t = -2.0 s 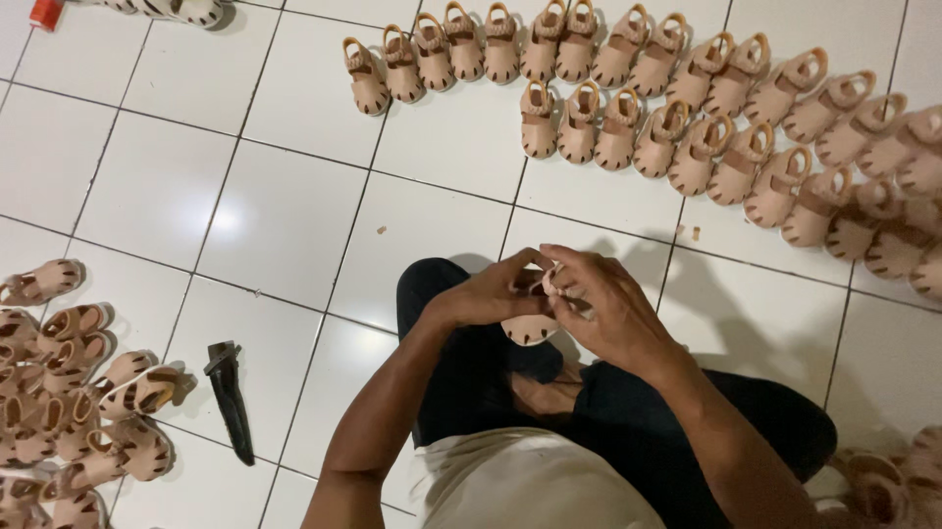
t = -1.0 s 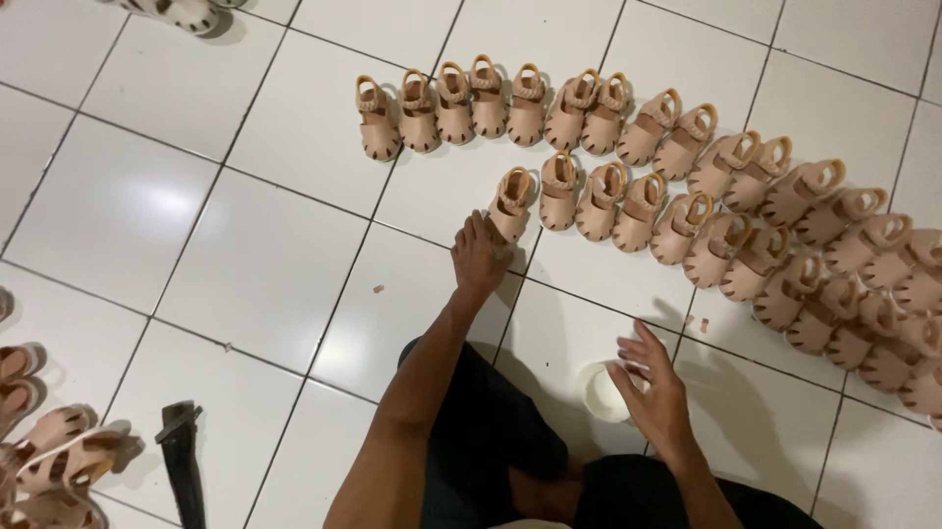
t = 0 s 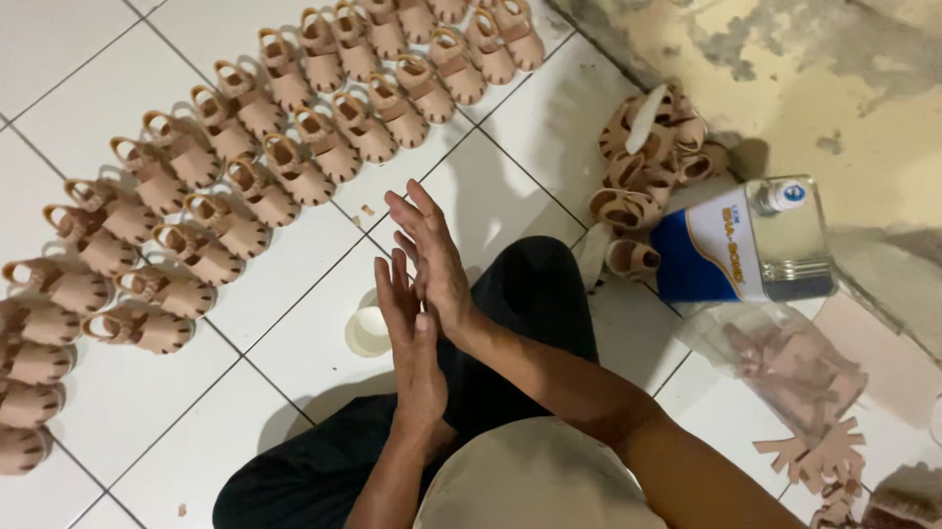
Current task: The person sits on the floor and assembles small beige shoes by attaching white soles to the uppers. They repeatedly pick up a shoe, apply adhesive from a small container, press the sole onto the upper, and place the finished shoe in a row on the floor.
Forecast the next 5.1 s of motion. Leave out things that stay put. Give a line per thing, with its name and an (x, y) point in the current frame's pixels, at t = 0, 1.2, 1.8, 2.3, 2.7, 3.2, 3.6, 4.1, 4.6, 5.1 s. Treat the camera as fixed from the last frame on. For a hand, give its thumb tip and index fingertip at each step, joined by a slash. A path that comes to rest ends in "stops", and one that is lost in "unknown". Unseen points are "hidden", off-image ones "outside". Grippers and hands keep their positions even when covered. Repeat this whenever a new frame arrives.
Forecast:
beige sandal with white sole: (624, 209) (511, 156) (196, 391) (218, 376) (224, 365) stops
beige sandal with white sole: (624, 259) (518, 217) (223, 426) (291, 390) (279, 389) stops
beige sandal with white sole: hidden hidden (552, 236) (570, 225) (433, 192) (353, 258) stops
beige sandal with white sole: hidden hidden hidden (626, 185) (626, 185) (626, 185) (550, 189) (435, 177) stops
beige sandal with white sole: (640, 123) (640, 123) (640, 123) (640, 123) (640, 123) (640, 123) (580, 149) (446, 235) stops
beige sandal with white sole: hidden hidden hidden hidden hidden hidden (630, 119) (630, 119) (583, 148) (483, 182)
beige sandal with white sole: hidden hidden hidden hidden hidden hidden (642, 177) (642, 163) (612, 194) (523, 214)
left hand: (423, 317)/(381, 265) (375, 359)/(360, 333) (194, 405)/(218, 386) (261, 377)/(209, 373) (286, 337)/(226, 332) (377, 303)/(334, 275) (361, 328)/(317, 310) (340, 363)/(292, 348) (346, 357)/(298, 345) (350, 332)/(305, 319)
right hand: (442, 216)/(420, 181) (500, 230)/(531, 148) (247, 444)/(163, 376) (562, 223)/(593, 156) (427, 170)/(432, 94) (608, 147)/(684, 109) (562, 160)/(611, 108) (638, 157)/(670, 103) (598, 169)/(601, 113) (630, 184)/(660, 135)

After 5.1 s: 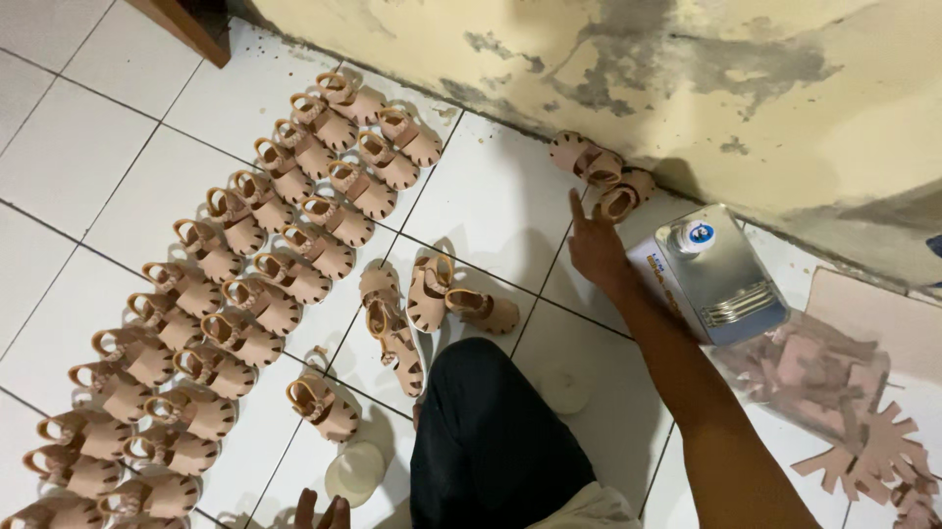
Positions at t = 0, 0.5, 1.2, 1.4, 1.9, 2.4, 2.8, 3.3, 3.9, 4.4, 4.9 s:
beige sandal with white sole: (584, 156) (583, 156) (473, 245) (451, 249) (335, 526) outside outside outside outside outside outside
beige sandal with white sole: (626, 195) (635, 184) (532, 232) (517, 249) (506, 256) stops
left hand: (338, 473)/(294, 471) (331, 462)/(290, 460) (348, 506)/(316, 497) (351, 522)/(328, 507) (299, 513)/(330, 465) outside outside outside outside outside outside
right hand: (565, 234)/(570, 185) (596, 214)/(595, 158) (508, 249)/(502, 189) (456, 260)/(446, 200) (366, 497)/(277, 454) (299, 509)/(255, 483) (375, 482)/(343, 455) (323, 502)/(298, 484) outside outside outside

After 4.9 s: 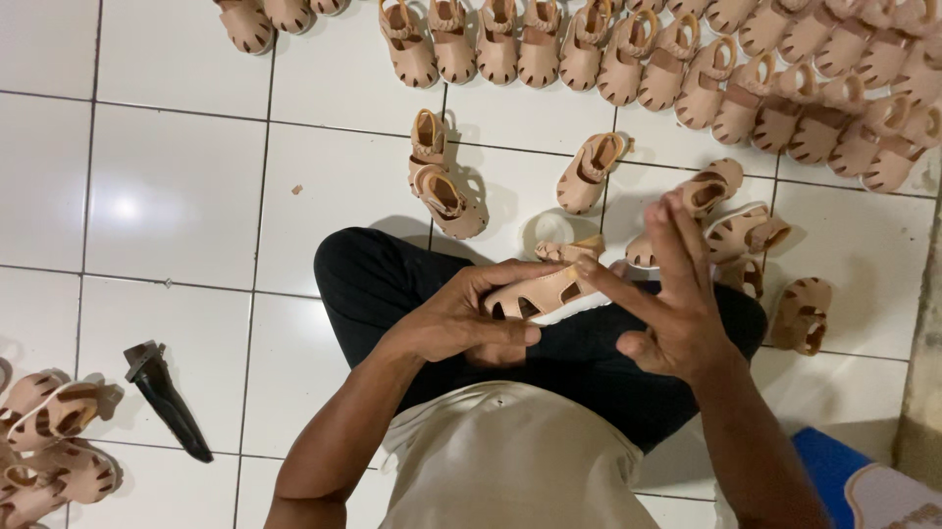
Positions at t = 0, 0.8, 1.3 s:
beige sandal with white sole: (545, 289) (556, 280) (522, 240)
left hand: (536, 339)/(566, 267) (538, 307)/(530, 294) (473, 217)/(493, 209)
right hand: (619, 339)/(583, 260) (620, 240)/(617, 193) (565, 251)/(617, 199)

